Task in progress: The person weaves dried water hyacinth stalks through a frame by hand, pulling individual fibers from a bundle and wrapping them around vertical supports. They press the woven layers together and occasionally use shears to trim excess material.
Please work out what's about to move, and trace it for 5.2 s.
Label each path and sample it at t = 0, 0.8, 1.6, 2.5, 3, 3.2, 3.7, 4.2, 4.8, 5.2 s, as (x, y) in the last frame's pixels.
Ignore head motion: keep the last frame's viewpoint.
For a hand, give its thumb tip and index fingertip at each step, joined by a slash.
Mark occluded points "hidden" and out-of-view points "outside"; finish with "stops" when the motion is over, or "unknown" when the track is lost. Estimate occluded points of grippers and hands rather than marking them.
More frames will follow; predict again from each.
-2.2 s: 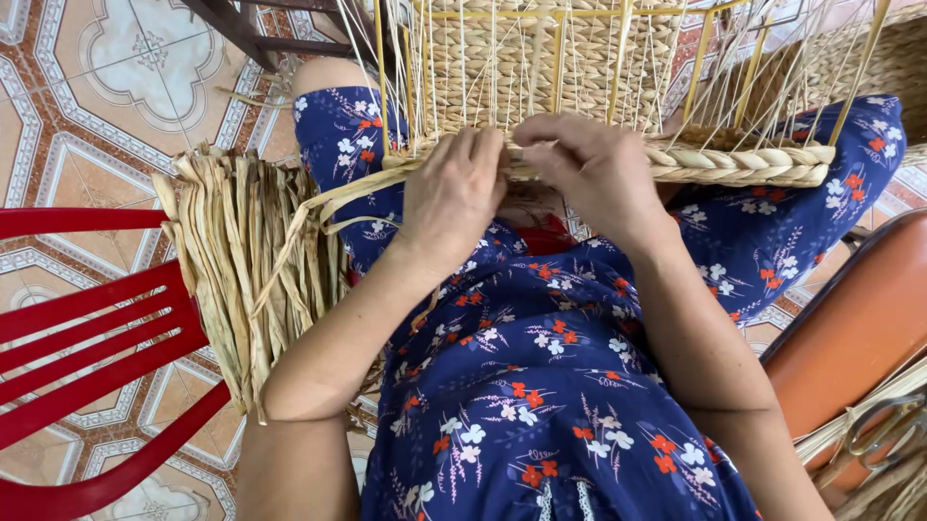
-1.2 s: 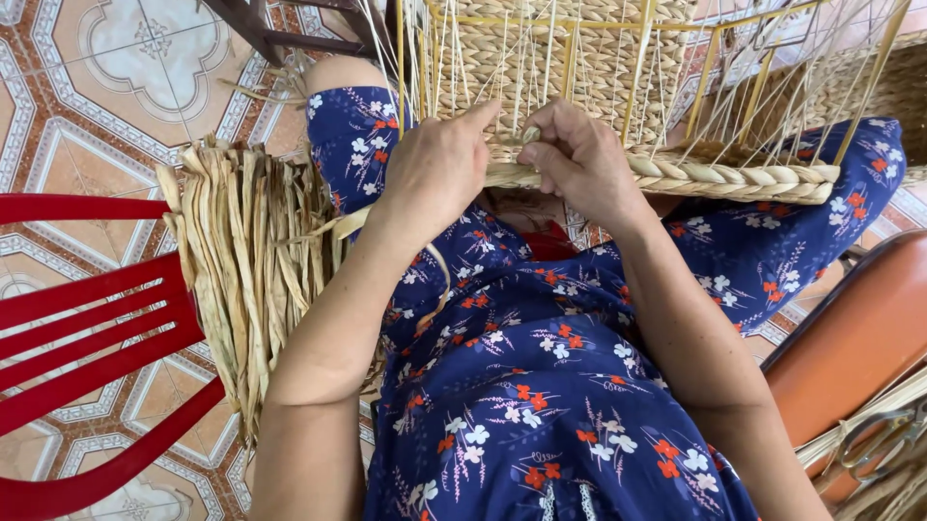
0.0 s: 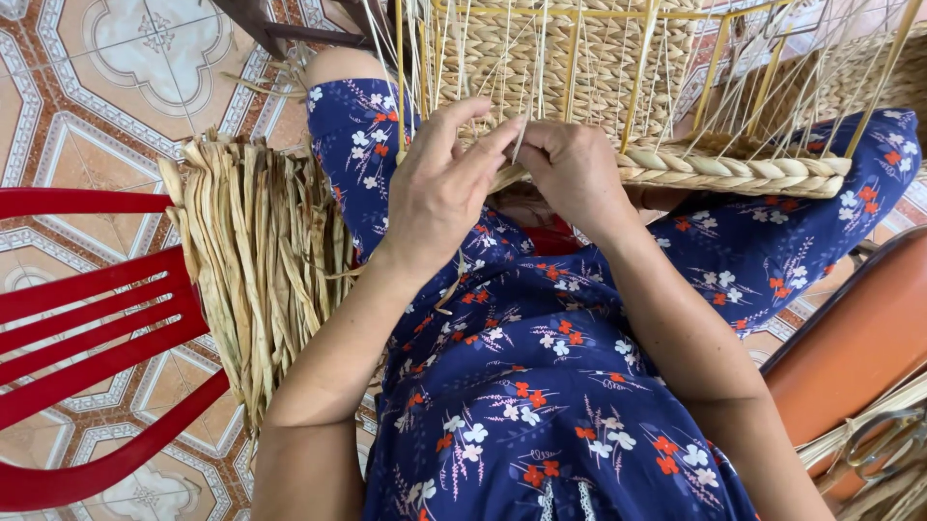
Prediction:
partly woven basket with yellow wire frame: (629, 111) (622, 114) (585, 122) (613, 117) (628, 117) (633, 115) stops
single dried water hyacinth stalk: hidden hidden hidden (8, 132) (343, 242) (360, 230) (373, 232) (377, 228) (379, 229) (309, 237)
left hand: (502, 159)/(519, 123) (494, 180)/(482, 178) (309, 237)/(294, 242) (12, 180)/(39, 150) (502, 193)/(513, 171) (510, 186)/(506, 173) (502, 155)/(500, 148) (523, 182)/(527, 152) (514, 231)/(513, 157) (472, 173)/(469, 183)
right hand: (520, 151)/(518, 148) (516, 148)/(527, 140) (580, 141)/(573, 141) (579, 150)/(571, 140) (543, 183)/(544, 176) (550, 166)/(545, 166) (533, 152)/(544, 146) (536, 197)/(548, 186) (525, 125)/(540, 130) (499, 175)/(501, 141)

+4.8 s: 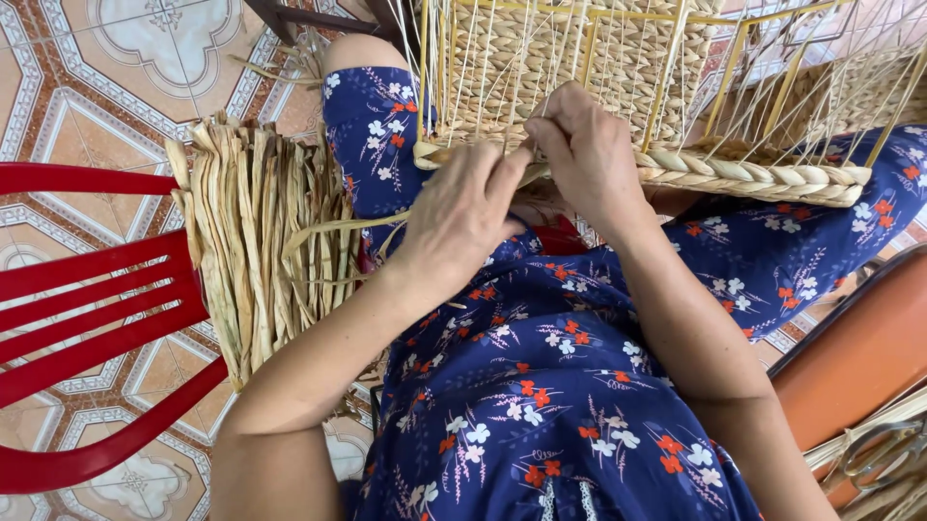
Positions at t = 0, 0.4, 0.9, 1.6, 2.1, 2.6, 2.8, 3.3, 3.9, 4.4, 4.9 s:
single dried water hyacinth stalk: (384, 220) (313, 225) (354, 211) (334, 225) (366, 201) (375, 145) (307, 71) (358, 94) (310, 220) (320, 197) (302, 163)
left hand: (520, 225)/(522, 151) (479, 166)/(475, 177) (491, 142)/(492, 155) (471, 147)/(445, 92) (480, 190)/(487, 149) (357, 152)/(353, 123) (444, 196)/(421, 177) (443, 82)/(467, 81) (453, 162)/(439, 158) (443, 177)/(449, 150) (306, 196)/(251, 120)
right hand: (534, 120)/(549, 125) (508, 168)/(512, 134) (520, 137)/(529, 124) (507, 144)/(491, 129) (516, 123)/(520, 111) (479, 153)/(483, 143) (487, 145)/(490, 126) (496, 130)/(493, 121) (476, 138)/(488, 133) (510, 113)/(512, 111) (448, 143)/(458, 136)

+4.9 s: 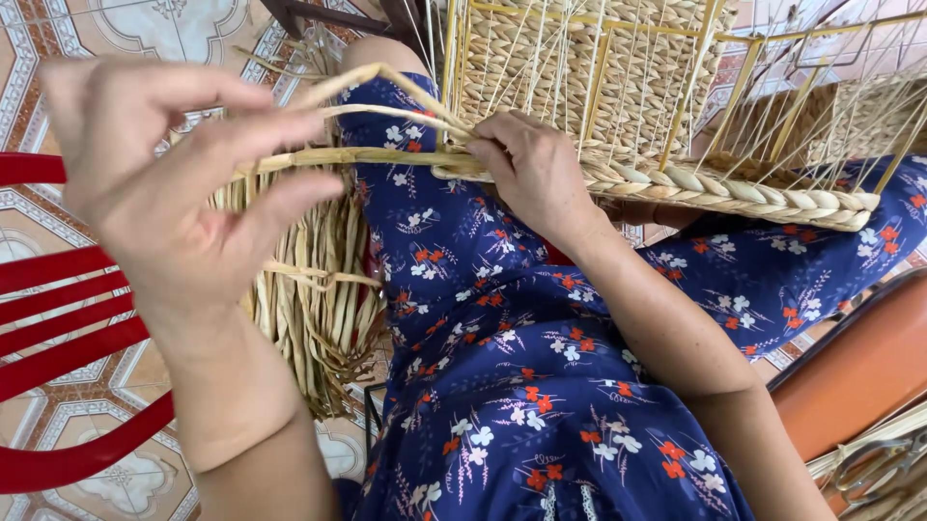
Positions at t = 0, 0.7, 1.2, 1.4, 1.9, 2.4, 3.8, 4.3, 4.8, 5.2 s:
single dried water hyacinth stalk: (326, 156) (375, 105) (300, 186) (302, 186) (321, 192) hidden hidden hidden hidden hidden
left hand: (347, 191)/(299, 111) (481, 111)/(484, 112) (448, 124)/(390, 21) (441, 164)/(419, 120) (449, 164)/(443, 149) (188, 90)/(263, 154) (460, 101)/(465, 95) (392, 112)/(400, 111) (292, 102)/(302, 97) (234, 86)/(265, 100)
right hand: (473, 145)/(483, 139) (498, 140)/(502, 134) (473, 145)/(468, 142) (473, 142)/(475, 132) (492, 127)/(486, 123) (452, 140)/(459, 128) (460, 145)/(462, 149) (555, 118)/(547, 99) (554, 115)/(542, 103) (534, 124)/(522, 111)

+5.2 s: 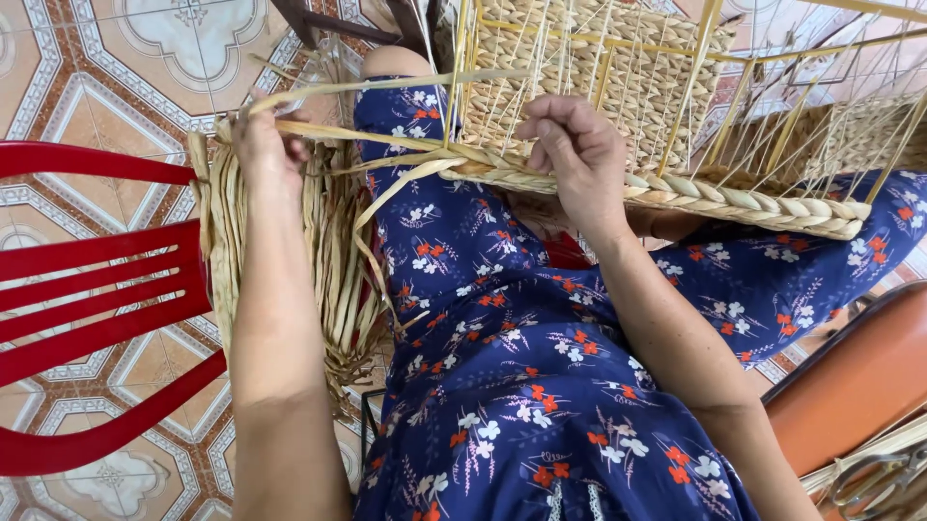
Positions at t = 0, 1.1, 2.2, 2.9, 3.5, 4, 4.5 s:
partly woven basket with yellow wire frame: (663, 130) (653, 136) (707, 122) (638, 54) (657, 140) stops
left hand: (254, 81)/(282, 96) (443, 189)/(421, 157) (326, 40)/(338, 38) outside (455, 136)/(428, 70) (728, 260)/(740, 190) (817, 196)/(778, 227)
right hand: (543, 123)/(532, 110) (463, 139)/(462, 128) (481, 91)/(492, 82) unknown

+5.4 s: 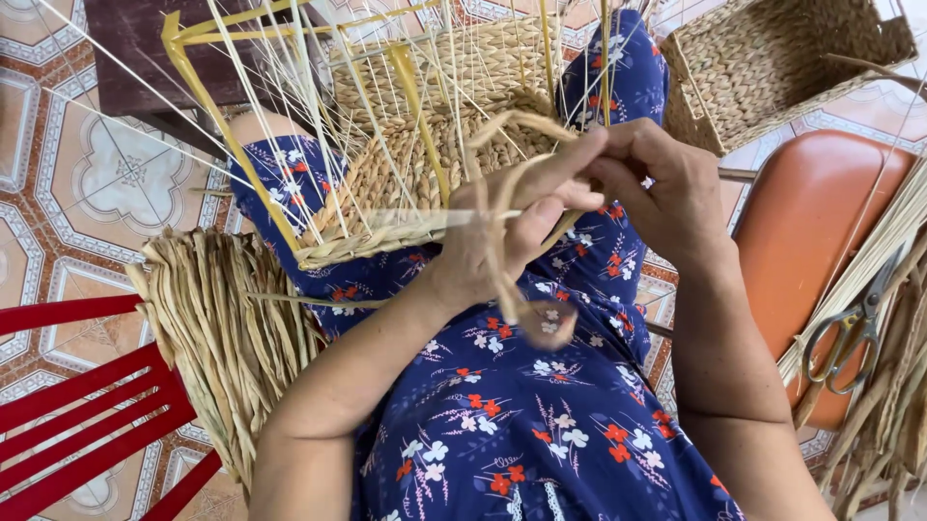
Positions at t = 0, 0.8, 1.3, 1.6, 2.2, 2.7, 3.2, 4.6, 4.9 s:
left hand: (563, 215)/(584, 175) (561, 240)/(554, 202) (507, 232)/(504, 201) (513, 214)/(497, 211) (533, 148)/(578, 137) (474, 251)/(343, 161) (500, 211)/(426, 134) (526, 226)/(511, 189) (558, 256)/(543, 194)
right hand: (600, 160)/(599, 147) (588, 162)/(598, 160) (562, 212)/(557, 170) (563, 178)/(569, 163) (571, 166)/(560, 144) (559, 183)/(549, 166) (557, 175)/(573, 170) (559, 173)/(566, 151) (581, 157)/(600, 150)

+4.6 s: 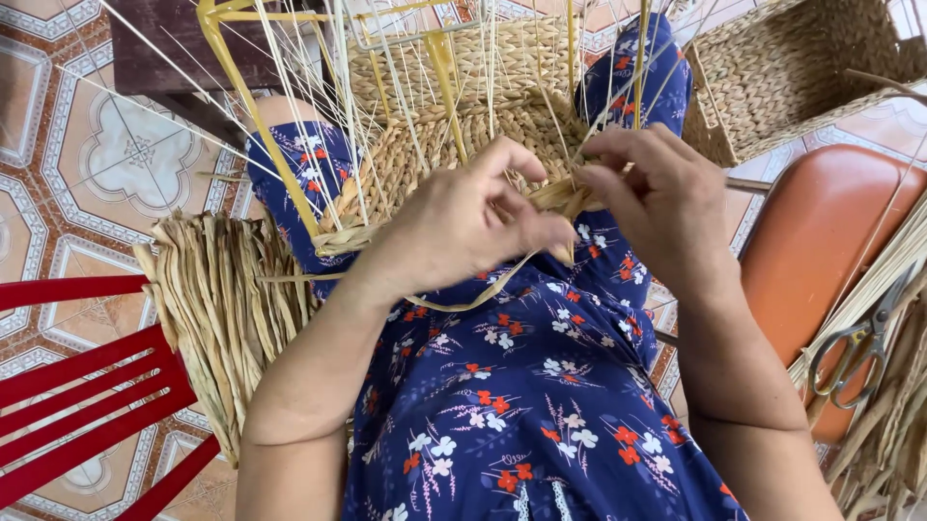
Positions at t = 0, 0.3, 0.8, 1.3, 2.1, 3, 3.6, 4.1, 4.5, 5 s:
left hand: (557, 220)/(536, 183) (578, 254)/(568, 190) (541, 207)/(547, 182) (572, 265)/(548, 236) (579, 152)/(551, 174) (511, 205)/(513, 182) (481, 235)/(470, 201) (505, 179)/(498, 175) (533, 151)/(536, 159) (485, 204)/(454, 151)
right hand: (586, 169)/(596, 148) (610, 155)/(630, 148) (583, 188)/(582, 160) (573, 182)/(580, 169) (596, 161)/(602, 154) (567, 169)/(574, 162) (528, 204)/(523, 177) (545, 180)/(546, 165) (560, 168)/(557, 163) (531, 189)/(522, 175)

